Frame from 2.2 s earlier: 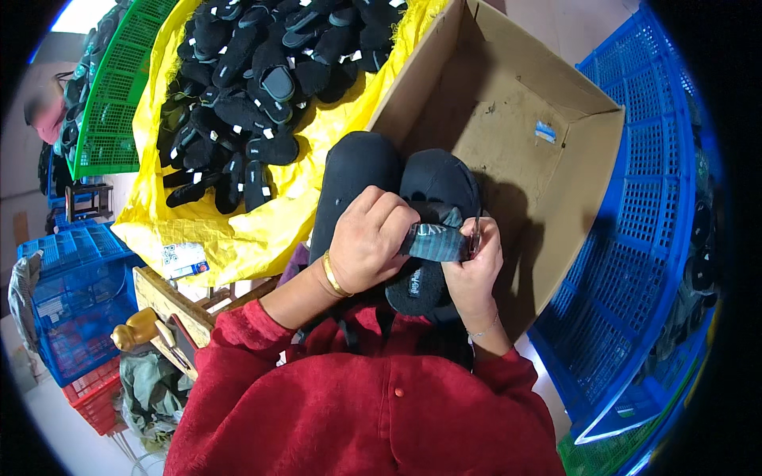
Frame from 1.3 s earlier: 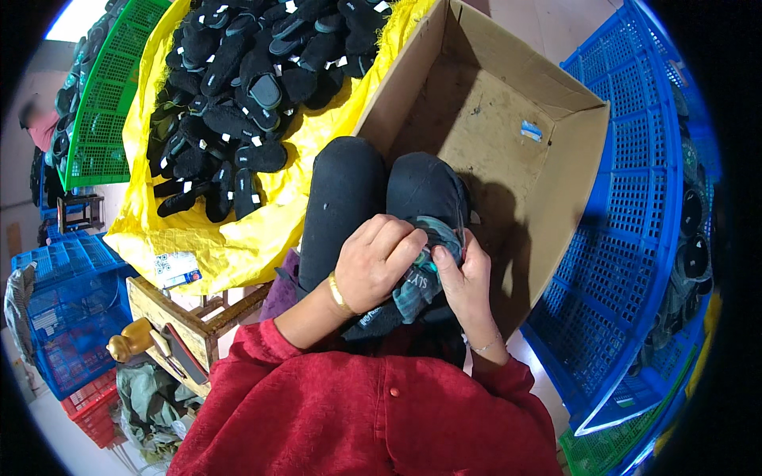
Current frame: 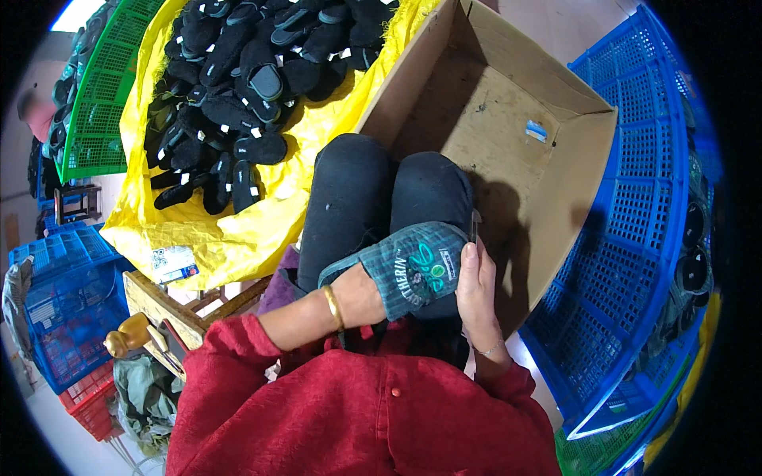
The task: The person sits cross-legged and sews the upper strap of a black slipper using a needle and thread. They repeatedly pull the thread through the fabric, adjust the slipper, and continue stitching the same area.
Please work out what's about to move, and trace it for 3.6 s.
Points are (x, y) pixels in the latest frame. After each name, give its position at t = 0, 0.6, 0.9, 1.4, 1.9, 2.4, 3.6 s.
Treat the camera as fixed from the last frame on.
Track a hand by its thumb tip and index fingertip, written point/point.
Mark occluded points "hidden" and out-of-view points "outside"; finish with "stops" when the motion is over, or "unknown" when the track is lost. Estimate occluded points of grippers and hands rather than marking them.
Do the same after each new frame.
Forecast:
green plaid slipper with black lining: (405, 271) (406, 277) (413, 266) (423, 257) (418, 263) (427, 274) (422, 267)
small thread snips: (474, 228) (484, 234) (488, 227) (512, 234) (520, 247) (517, 258) (406, 265)
left hand: (419, 293)/(446, 271) (417, 302)/(449, 278) (427, 290)/(453, 265) (336, 304)/(319, 244) (344, 264)/(347, 229) (369, 265)/(374, 250) (376, 255)/(374, 252)
right hand: (470, 241)/(455, 241) (463, 236)/(455, 246) (471, 230)/(462, 238) (507, 231)/(483, 227) (513, 249)/(496, 244) (500, 264)/(491, 247) (405, 282)/(430, 287)

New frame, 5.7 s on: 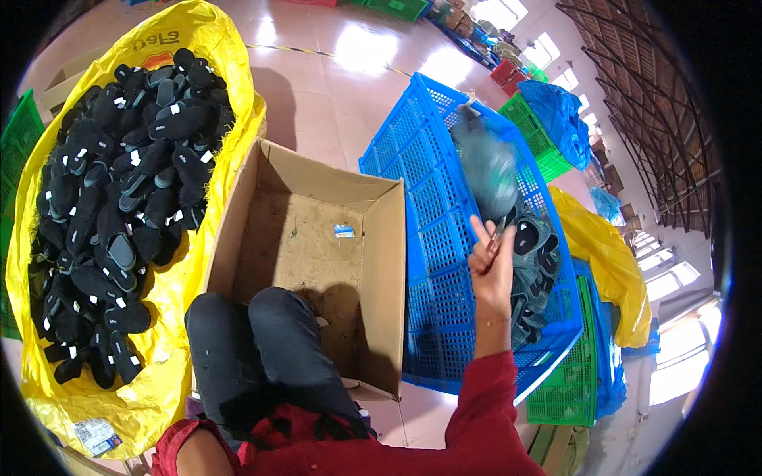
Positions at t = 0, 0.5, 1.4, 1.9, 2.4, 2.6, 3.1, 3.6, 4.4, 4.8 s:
green plaid slipper with black lining: (127, 317) (127, 317) (140, 317) (185, 371) (284, 396) (304, 401) (308, 412) (304, 413) (252, 382) (262, 386)
small thread snips: (497, 236) (302, 310) (338, 277) (271, 287) (346, 358) (353, 377) (349, 382) (330, 392) (339, 343) (282, 368)
right hand: (498, 234)/(476, 234) (286, 309)/(280, 311) (334, 285)/(326, 290) (271, 290)/(261, 308) (324, 384)/(319, 361) (330, 400)/(326, 376) (346, 392)/(344, 377) (333, 398)/(354, 391) (332, 357)/(324, 363) (268, 386)/(282, 362)

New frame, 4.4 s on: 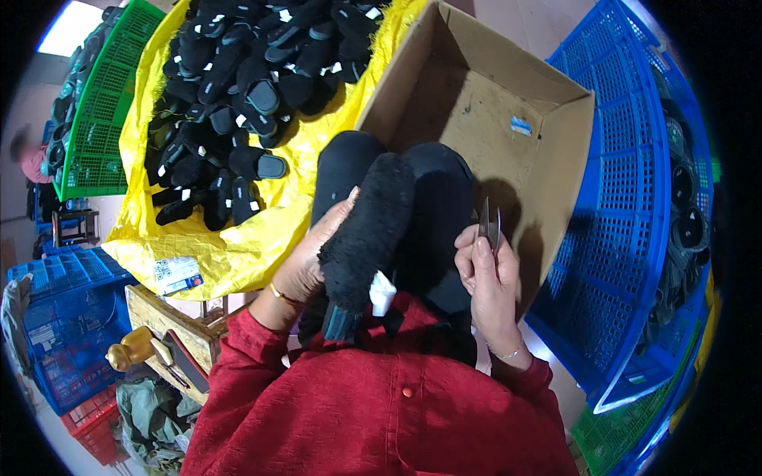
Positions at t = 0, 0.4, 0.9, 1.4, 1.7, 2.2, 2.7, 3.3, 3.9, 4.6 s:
green plaid slipper with black lining: (364, 244) (375, 251) (452, 231) (468, 197) (452, 194) (462, 188) (454, 203) (464, 223) (409, 220) (390, 203)
small thread snips: (489, 226) (409, 235) (541, 187) hidden hidden hidden (536, 232) (496, 251) (444, 272) (428, 193)
left hand: (368, 202)/(396, 206) (384, 237)/(399, 228) (461, 175)/(463, 169) (394, 225)/(402, 220) (434, 219)/(430, 226) (415, 243)/(422, 253) outside (451, 227)/(446, 219) (412, 213)/(407, 213) (384, 248)/(386, 216)
right hand: (474, 241)/(461, 246) (383, 253)/(412, 227) (519, 204)/(518, 195) (534, 213)/(518, 205) (515, 222)/(503, 218) (511, 227)/(499, 224) (514, 243)/(517, 224) (480, 276)/(517, 238) (421, 276)/(439, 243) (397, 230)/(394, 212)

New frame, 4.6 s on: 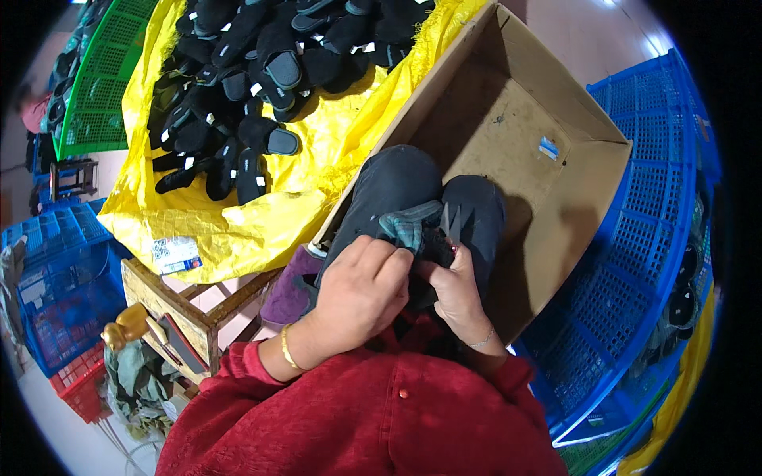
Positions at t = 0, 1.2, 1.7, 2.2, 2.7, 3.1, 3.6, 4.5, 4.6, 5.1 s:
green plaid slipper with black lining: (414, 244) (436, 261) (426, 264) (406, 261) (415, 257) (436, 259) (425, 246) (392, 242) stops
small thread snips: (451, 228) (490, 262) (468, 261) (444, 258) (456, 248) (466, 292) (453, 268) (442, 236) stops
left hand: (398, 283)/(408, 257) (407, 296)/(412, 277) (403, 296)/(396, 274) (385, 293)/(374, 278) (396, 292)/(374, 266) (413, 273)/(408, 246) (410, 277)/(404, 255) (377, 295)/(361, 267) (377, 294)/(360, 267) (395, 294)/(380, 271)
right hand: (412, 261)/(413, 241) (444, 273)/(458, 251) (425, 302)/(432, 272) (397, 278)/(405, 253) (404, 271)/(419, 247) (434, 290)/(450, 279) (424, 280)/(426, 267) (405, 250)/(401, 236) (405, 249)/(401, 236) (414, 242)/(408, 232)

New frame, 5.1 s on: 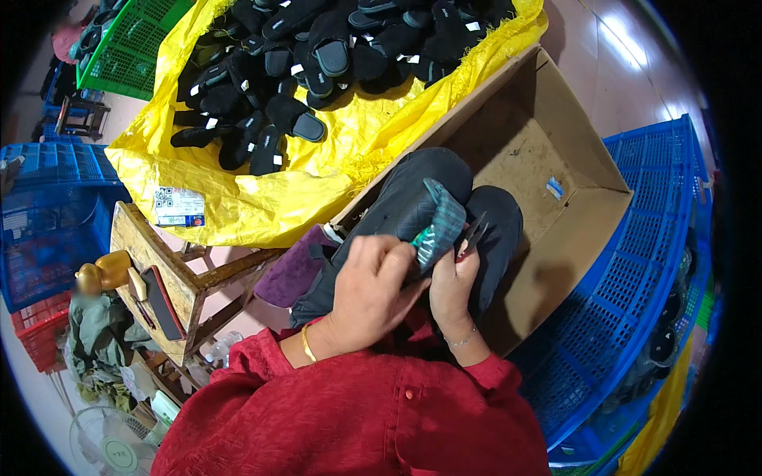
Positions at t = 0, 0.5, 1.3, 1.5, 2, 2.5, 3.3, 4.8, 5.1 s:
green plaid slipper with black lining: (426, 228) (437, 242) (438, 304) (441, 301) (460, 272) (459, 259) (447, 302) (438, 296) (434, 293)
small thread snips: (472, 236) (469, 259) (464, 292) (461, 296) (487, 280) (449, 299) hidden (499, 268) (501, 266)
left hand: (416, 281)/(414, 251) (413, 291)/(421, 239) (408, 310)/(435, 279) (406, 307)/(433, 281) (445, 267)/(454, 242) (462, 226)/(472, 207) (453, 289)/(469, 276) (456, 316)/(487, 301) (452, 314)/(478, 304)
right hand: (440, 236)/(435, 226) (464, 255)/(483, 216) (438, 322)/(470, 286) (439, 319)/(471, 288) (466, 266)/(488, 265) (433, 293)/(454, 292) (507, 266)/(502, 257) (503, 278)/(485, 272) (488, 267)/(479, 272)

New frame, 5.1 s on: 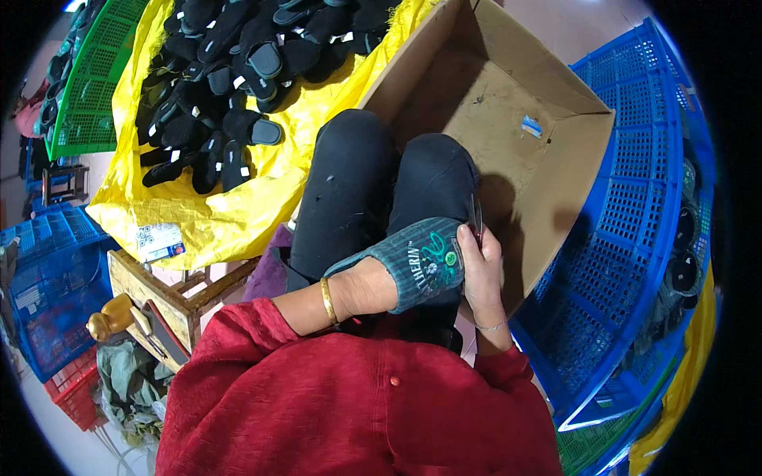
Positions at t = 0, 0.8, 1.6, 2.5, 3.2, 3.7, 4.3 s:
green plaid slipper with black lining: (407, 264) (422, 267) (420, 267) (424, 263) (553, 244) hidden hidden
black inside-out slipper with white tag: (236, 165) (236, 165) (236, 165) (236, 165) (236, 165) (237, 174) (254, 170)
small thread snips: (476, 220) (514, 234) (512, 236) (526, 237) (549, 218) (562, 205) (578, 224)
left hand: (430, 283)/(457, 267) (378, 272)/(381, 242) (314, 174)/(311, 156) (368, 254)/(367, 229) (288, 175)/(291, 178) (246, 181)/(241, 181) (276, 181)/(245, 187)
right hand: (462, 225)/(454, 232) (505, 234)/(486, 232) (508, 240)/(487, 240) (521, 240)/(499, 238) (616, 270)/(596, 246) (539, 211)/(543, 211) (562, 219)/(562, 220)

